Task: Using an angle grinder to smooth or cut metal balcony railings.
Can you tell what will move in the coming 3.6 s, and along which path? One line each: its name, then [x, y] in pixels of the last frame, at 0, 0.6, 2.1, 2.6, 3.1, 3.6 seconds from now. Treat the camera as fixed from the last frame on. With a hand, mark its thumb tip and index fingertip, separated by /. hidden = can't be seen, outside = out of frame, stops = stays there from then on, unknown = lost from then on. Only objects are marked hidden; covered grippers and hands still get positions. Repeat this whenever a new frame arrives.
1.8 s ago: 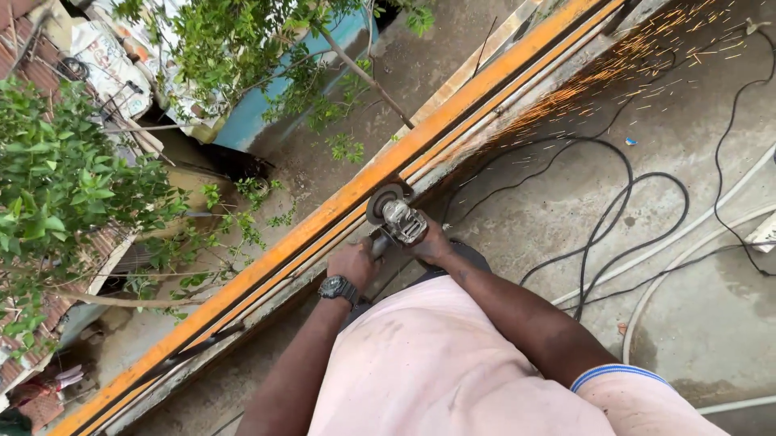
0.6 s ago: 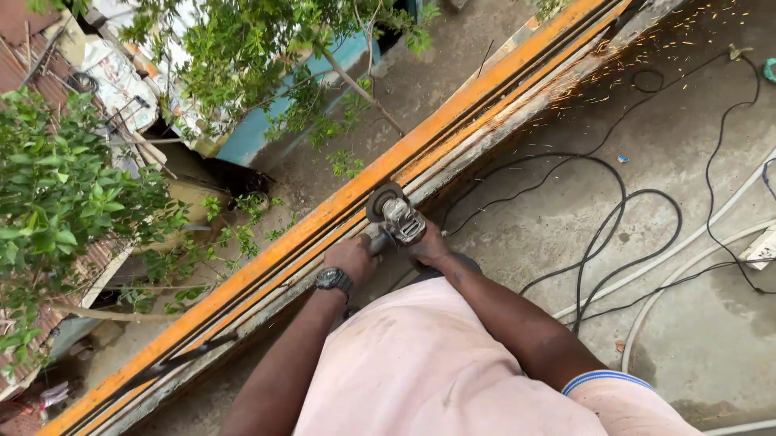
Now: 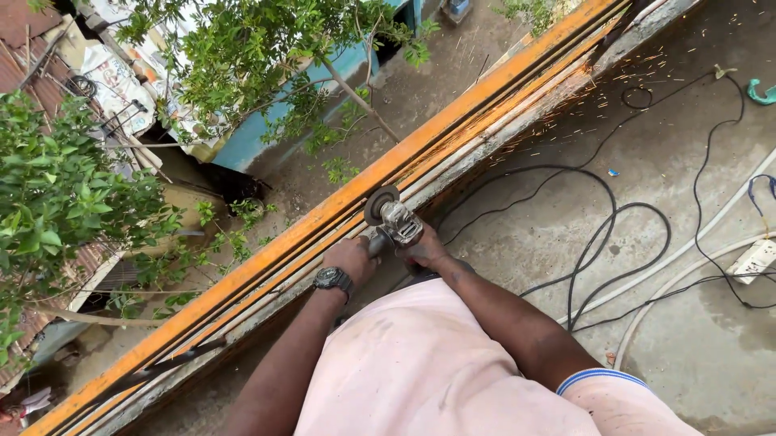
angle grinder: [395, 219] [400, 222] outside outside outside [147, 405]
left hand: [379, 259]/[366, 251] [381, 263]/[367, 256] outside outside outside outside
right hand: [396, 250]/[398, 223] [401, 256]/[402, 230] outside outside outside/[142, 430] [157, 420]/[168, 402]

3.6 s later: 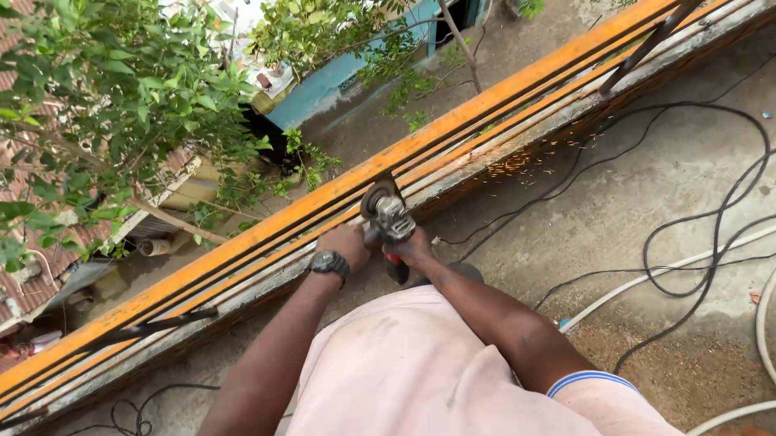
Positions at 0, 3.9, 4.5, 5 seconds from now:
angle grinder: [390, 219] [396, 280] [442, 230] [417, 207]
left hand: [362, 244]/[359, 237] [406, 322]/[394, 321] [424, 275]/[410, 265] [389, 242]/[384, 233]
right hand: [385, 245]/[390, 233] [426, 302]/[415, 287] [440, 260]/[440, 245] [411, 237]/[415, 218]

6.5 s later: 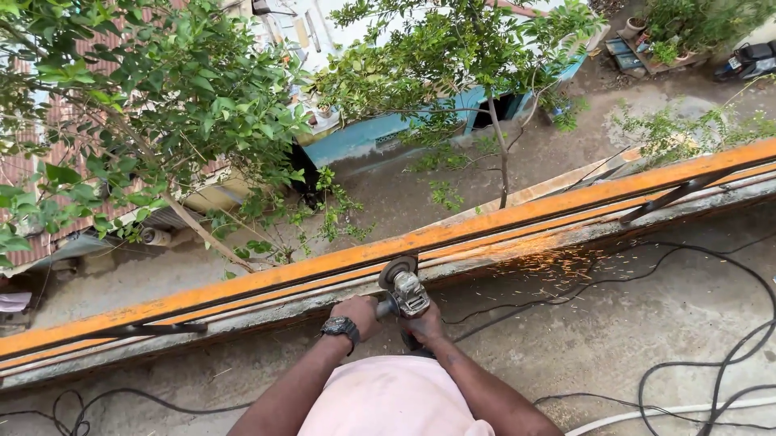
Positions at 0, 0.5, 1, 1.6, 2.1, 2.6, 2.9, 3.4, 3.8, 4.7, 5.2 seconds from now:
angle grinder: [406, 291] [411, 286] [412, 289] [417, 289] [417, 290] [417, 293] [423, 286] [407, 295] [396, 289] [412, 300] [419, 291]
left hand: [374, 320]/[372, 313] [373, 316]/[373, 310] [375, 318]/[376, 310] [380, 317]/[379, 309] [379, 320]/[381, 313] [381, 323]/[382, 315] [382, 316]/[382, 309] [377, 330]/[374, 320] [370, 329]/[367, 319] [387, 329]/[385, 320] [389, 327]/[385, 316]
right hand: [397, 318]/[406, 298] [400, 315]/[409, 295] [402, 316]/[411, 291] [406, 314]/[415, 292] [407, 317]/[417, 296] [407, 321]/[416, 298] [407, 315]/[419, 294] [401, 324]/[410, 300] [394, 325]/[401, 297] [411, 326]/[417, 299] [412, 321]/[421, 297]

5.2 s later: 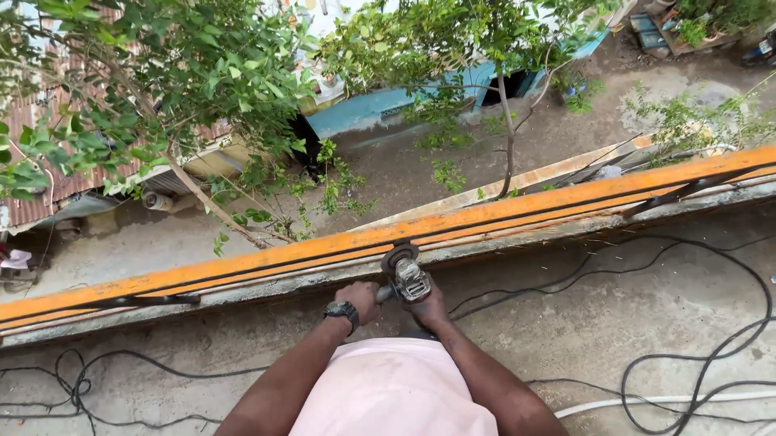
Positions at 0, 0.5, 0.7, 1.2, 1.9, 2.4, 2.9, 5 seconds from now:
angle grinder: [409, 277] [408, 283] [408, 284] [356, 356] outside [57, 383] [84, 347] [104, 367]
left hand: [376, 312]/[373, 301] [375, 311]/[374, 302] [381, 322]/[375, 311] [353, 407]/[341, 396] outside outside/[5, 425] [29, 364]/[41, 357] [78, 397]/[90, 390]
right hand: [401, 307]/[412, 283] [401, 307]/[410, 282] [406, 312]/[414, 286] [372, 379]/[366, 352] outside/[52, 434] [71, 408]/[92, 379] [77, 365]/[100, 346] unknown

